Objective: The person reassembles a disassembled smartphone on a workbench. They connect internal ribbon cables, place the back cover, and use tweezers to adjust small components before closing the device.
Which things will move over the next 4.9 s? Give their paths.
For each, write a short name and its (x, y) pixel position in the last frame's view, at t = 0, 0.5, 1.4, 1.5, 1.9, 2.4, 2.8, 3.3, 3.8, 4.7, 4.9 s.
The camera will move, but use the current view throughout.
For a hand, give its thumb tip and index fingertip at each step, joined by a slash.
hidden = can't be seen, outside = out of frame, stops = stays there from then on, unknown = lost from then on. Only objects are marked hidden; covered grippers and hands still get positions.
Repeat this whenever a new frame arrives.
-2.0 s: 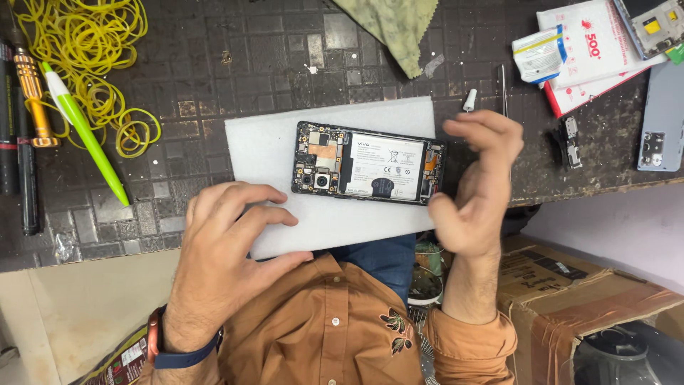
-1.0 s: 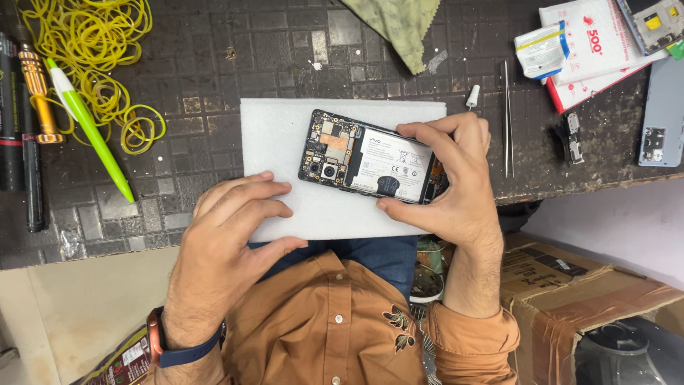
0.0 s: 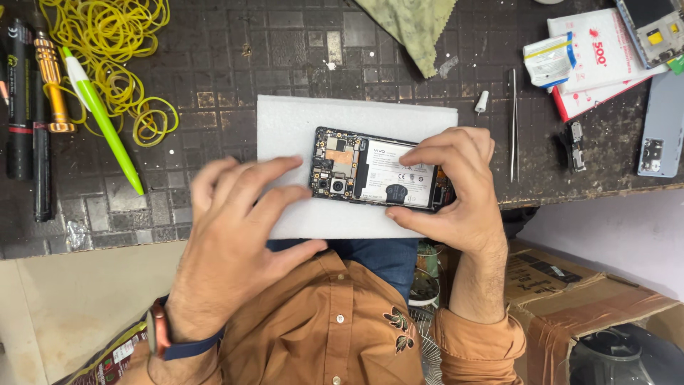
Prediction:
left hand: (317, 248)/(303, 195) (342, 241)/(350, 177) (345, 226)/(349, 180) (347, 226)/(350, 177) (344, 233)/(350, 178) (345, 235)/(348, 178) (344, 234)/(349, 178) (345, 234)/(349, 179) (349, 226)/(346, 182) (345, 241)/(347, 186) (347, 240)/(348, 185)
right hand: (388, 213)/(406, 164) (390, 213)/(409, 163) (380, 212)/(395, 137) stops

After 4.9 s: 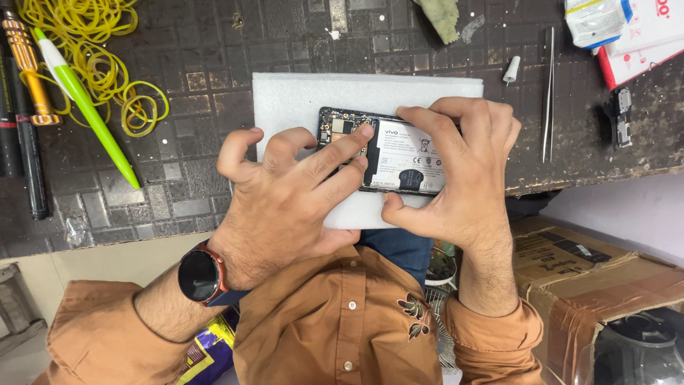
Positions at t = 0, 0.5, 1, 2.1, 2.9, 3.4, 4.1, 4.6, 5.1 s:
opened smartphone with exposed battery: (397, 152) (396, 152) (396, 152) (396, 151) (397, 153) (396, 155) (397, 155) (487, 93) (476, 94)
left hand: (355, 228)/(355, 169) (355, 226)/(355, 170) (356, 228)/(354, 172) (356, 225)/(354, 171) (356, 231)/(354, 171) (354, 228)/(355, 171) (352, 227)/(359, 160) (371, 265)/(324, 152) (362, 268)/(280, 147)
right hand: (388, 196)/(405, 117) (387, 198)/(405, 118) (387, 196)/(404, 117) (388, 197)/(404, 118) (389, 196)/(405, 118) (389, 199)/(405, 120) (390, 202)/(408, 117) (490, 185)/(481, 76) (540, 148)/(424, 91)

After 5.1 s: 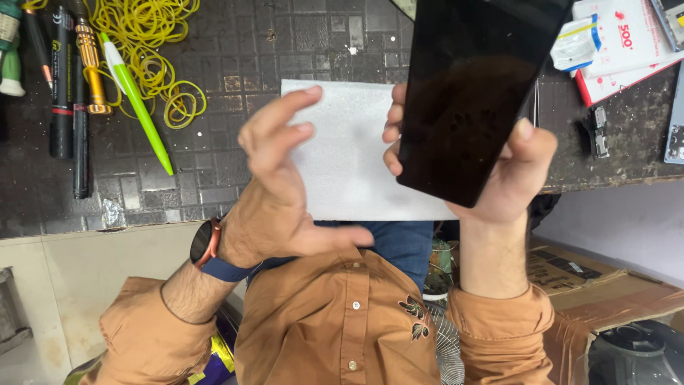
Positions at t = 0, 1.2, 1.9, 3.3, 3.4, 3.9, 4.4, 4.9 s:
opened smartphone with exposed battery: (476, 86) (384, 125) (380, 125) (337, 143) (331, 141) (348, 158) (341, 166) (319, 191)
metal tweezers: (537, 107) (537, 107) (537, 107) (537, 107) (537, 107) (535, 105) (603, 122) (543, 96)
left hand: (373, 247)/(308, 126) (385, 160)/(382, 124) (382, 161)/(381, 114) (269, 141)/(351, 75) (240, 132)/(348, 73) (279, 122)/(388, 105) (273, 128)/(376, 110) (254, 147)/(362, 142)
right hand: (531, 128)/(430, 86) (349, 170)/(378, 117) (349, 172)/(378, 114) (339, 212)/(359, 131) (388, 200)/(405, 134) (537, 124)/(547, 113) (575, 129)/(575, 123) (473, 135)/(490, 110)

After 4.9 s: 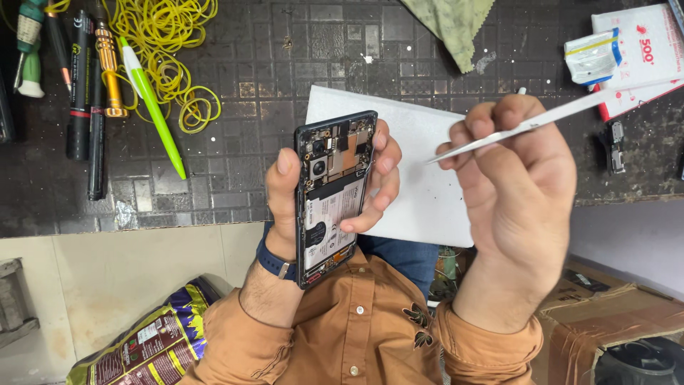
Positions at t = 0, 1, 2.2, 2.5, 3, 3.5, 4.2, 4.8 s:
opened smartphone with exposed battery: (332, 198) (338, 200) (341, 193) (344, 193) (347, 191) (351, 190) stops
metal tweezers: (556, 114) (472, 95) (412, 191) (411, 186) (406, 166) (400, 162) (404, 185) (386, 198)
left hand: (274, 152)/(376, 152) (287, 151)/(371, 158) (286, 143)/(399, 141) (295, 144)/(402, 141) (301, 137)/(396, 125) (309, 135)/(399, 131) (301, 133)/(394, 122) (319, 138)/(400, 112)
right hand: (485, 149)/(502, 126) (388, 119)/(417, 94) (389, 175)/(379, 166) (390, 172)/(382, 169) (379, 168)/(381, 159) (385, 166)/(388, 153) (388, 175)/(380, 155) (387, 192)/(378, 150)

